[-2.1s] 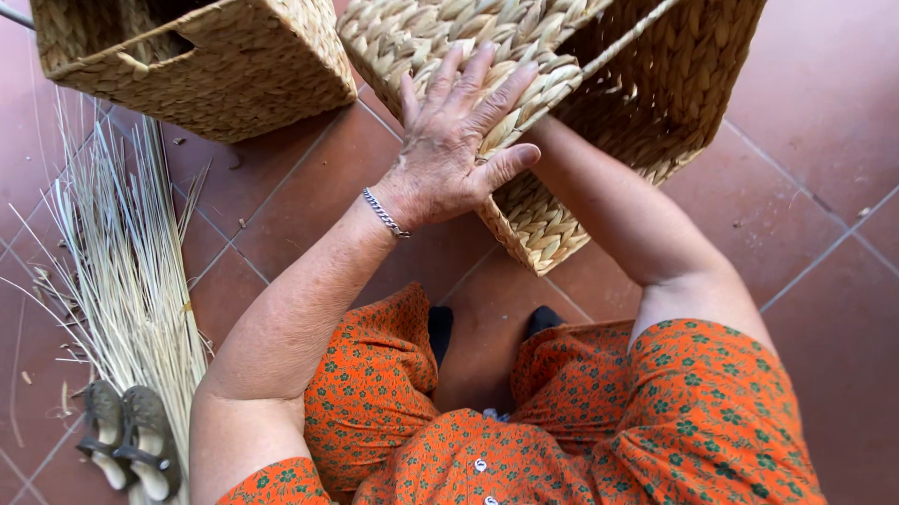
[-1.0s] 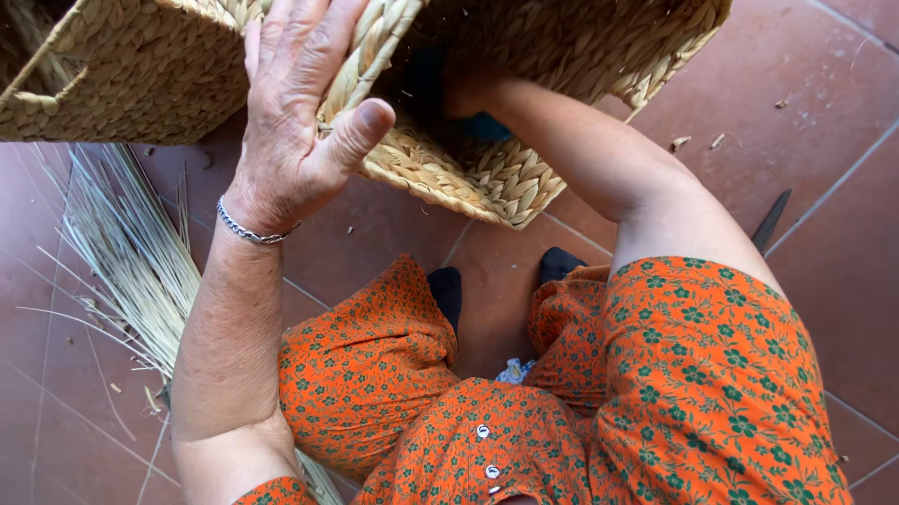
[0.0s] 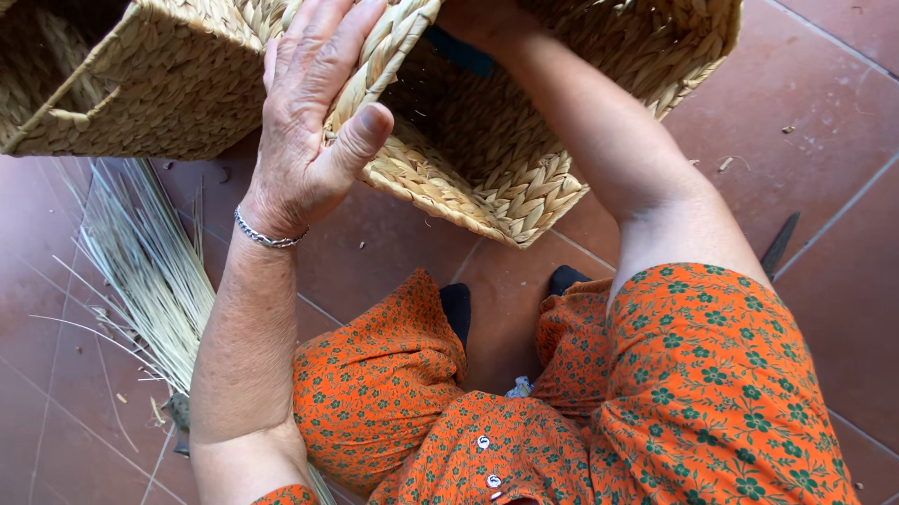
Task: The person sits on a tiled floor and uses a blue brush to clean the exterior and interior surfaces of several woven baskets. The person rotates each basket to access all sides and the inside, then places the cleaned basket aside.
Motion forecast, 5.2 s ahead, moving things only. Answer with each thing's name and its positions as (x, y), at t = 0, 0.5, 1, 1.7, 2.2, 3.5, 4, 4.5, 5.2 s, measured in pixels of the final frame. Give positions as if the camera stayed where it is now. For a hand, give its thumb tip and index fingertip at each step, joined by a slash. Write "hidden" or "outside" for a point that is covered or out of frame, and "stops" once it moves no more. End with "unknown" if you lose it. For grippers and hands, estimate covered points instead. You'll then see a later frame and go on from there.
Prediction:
large woven basket: (492, 91) (483, 82) (456, 53) (469, 138) (488, 153) (516, 127) (504, 100) (494, 114) (468, 105)
blue cloth-like brush: (461, 53) (478, 70) (532, 54) (633, 26) (546, 174) (786, 95) (517, 179) (508, 37) outside
left hand: (385, 121)/(367, 20) (379, 121)/(361, 15) (373, 117)/(351, 4) (404, 112)/(398, 53) (376, 97)/(370, 76) (515, 254)/(452, 157) (511, 257)/(421, 163) (500, 246)/(409, 172) (488, 240)/(379, 177)
right hand: (444, 42)/(439, 32) (468, 42)/(464, 31) unknown

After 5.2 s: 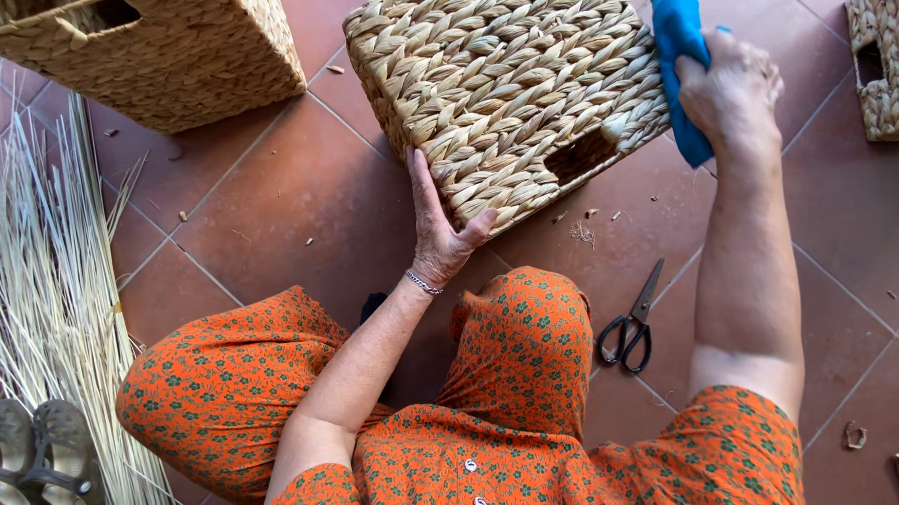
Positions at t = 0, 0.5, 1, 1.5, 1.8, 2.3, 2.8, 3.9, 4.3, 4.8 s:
large woven basket: (506, 105) (520, 114) (497, 125) (446, 100) (439, 96) (507, 95) (518, 127) (531, 118) (555, 81) (556, 88)
blue cloth-like brush: (683, 70) (689, 156) (656, 171) (608, 203) (565, 201) (670, 188) (687, 218) (646, 40) outside (445, 111)
left hand: (495, 213)/(414, 147) (475, 188)/(429, 91) (388, 218)/(350, 131) (274, 160)/(268, 131) (311, 37)/(321, 38) (391, 140)/(391, 47) (414, 260)/(421, 205) (461, 226)/(399, 118) (461, 209)/(410, 105) (457, 191)/(410, 95)
right hand: (687, 63)/(700, 42) (703, 145)/(711, 116) (648, 172)/(646, 152) (615, 180)/(611, 180) (573, 161)/(551, 167) (632, 176)/(666, 115) (669, 213)/(680, 192) (660, 41)/(676, 36) (513, 27)/(507, 6) (490, 152)/(482, 116)

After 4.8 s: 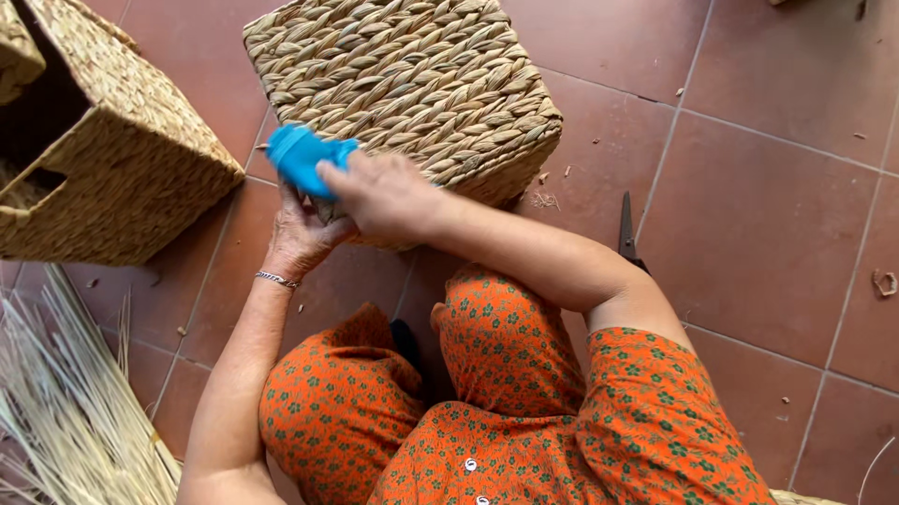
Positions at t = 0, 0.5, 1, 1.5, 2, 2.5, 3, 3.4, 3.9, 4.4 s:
large woven basket: (407, 98) (394, 130) (409, 132) (399, 127) (394, 150) (386, 137) (386, 124) (355, 114) (207, 102) (183, 81)
blue cloth-like brush: (312, 159) (484, 96) (352, 83) (317, 78) (461, 123) (551, 154) (541, 163) (525, 172) (349, 52) (429, 96)
left hand: (359, 222)/(285, 157) (376, 252)/(282, 172) (374, 259)/(289, 180) (366, 259)/(277, 186) (365, 264)/(271, 187) (324, 225)/(290, 189) (317, 221)/(293, 180) (264, 208)/(261, 162) (44, 117)/(59, 107) (135, 133)/(63, 105)
right hand: (370, 177)/(348, 150) (478, 141)/(489, 110) (390, 85)/(382, 65) (332, 77)/(334, 69) (499, 162)/(476, 130) (547, 149)/(542, 136) (525, 137)/(522, 123) (502, 114)/(494, 99) outside (410, 88)/(414, 67)

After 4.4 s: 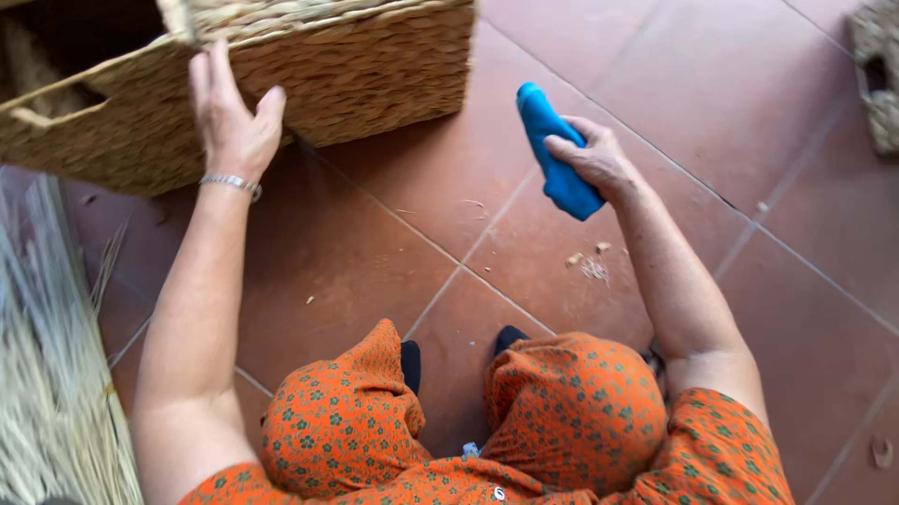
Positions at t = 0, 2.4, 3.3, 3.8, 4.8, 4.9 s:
large woven basket: (344, 63) (357, 151) stops
blue cloth-like brush: (558, 151) hidden outside (880, 168) (555, 235) (586, 212)
small woven basket: hidden hidden outside (727, 153) (543, 203) (542, 203)
left hand: (273, 93)/(222, 46) (382, 110)/(354, 91) (394, 101)/(364, 59) (381, 75)/outside (489, 218)/(460, 184) (490, 219)/(460, 184)

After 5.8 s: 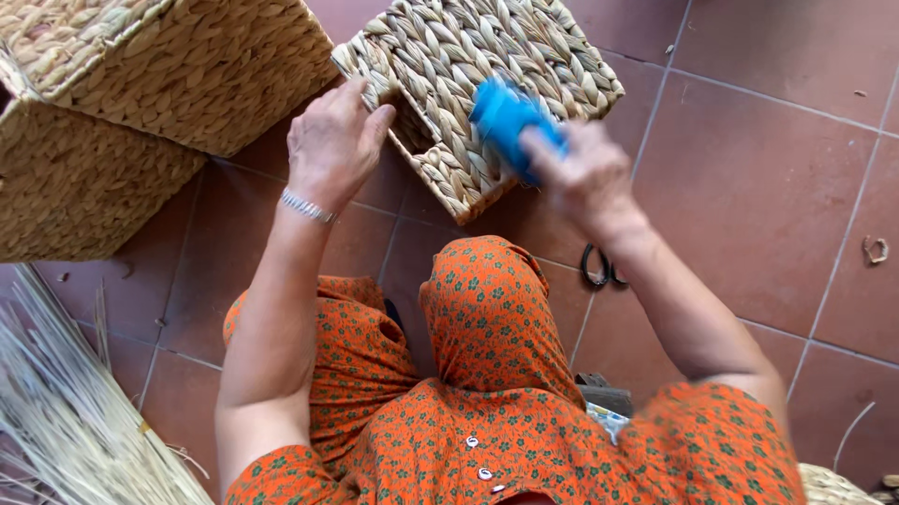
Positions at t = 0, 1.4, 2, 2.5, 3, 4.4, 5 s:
blue cloth-like brush: (515, 129) (552, 38) (591, 30) (387, 21) (600, 124) (486, 27) (654, 69)
small woven basket: (478, 95) (450, 87) (462, 88) (485, 92) (492, 81) (521, 107) (517, 112)
left hand: (397, 111)/(385, 98) (441, 492)/(486, 464) (344, 74)/(372, 82) (390, 105)/(391, 88) (391, 75)/(406, 77) (411, 72)/(430, 63) (411, 75)/(425, 90)
right hand: (556, 149)/(534, 128) (562, 79)/(555, 55) (601, 31)/outside (450, 41)/(418, 22) (603, 158)/(608, 123) (518, 66)/(500, 32) (664, 54)/(686, 16)

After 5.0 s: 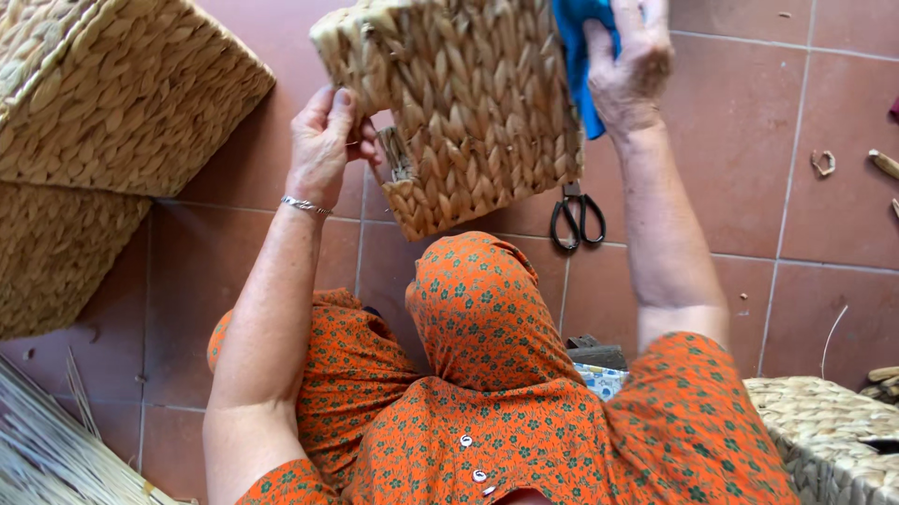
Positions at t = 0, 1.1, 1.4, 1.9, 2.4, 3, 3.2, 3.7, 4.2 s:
blue cloth-like brush: (580, 49) (647, 121) (428, 123) (480, 53) (511, 17) (531, 54) (403, 186) (489, 90) (543, 76)
small woven basket: (457, 112) (473, 114) (464, 113) (448, 114) (447, 120) (427, 125) (432, 106) (431, 116) (412, 116)
left hand: (346, 94)/(364, 106) (349, 85)/(360, 107) (330, 82)/(342, 112) (321, 70)/(338, 112) (326, 83)/(348, 109) (298, 76)/(315, 115) (290, 65)/(307, 100) (289, 61)/(303, 101) (278, 55)/(293, 103)
right hand: (587, 33)/outside (642, 124)/(662, 89) (485, 166)/(470, 136) (491, 78)/(486, 47) (502, 7)/outside (521, 51)/(508, 17) (461, 198)/(437, 179) (508, 140)/(498, 113) (531, 101)/(535, 60)

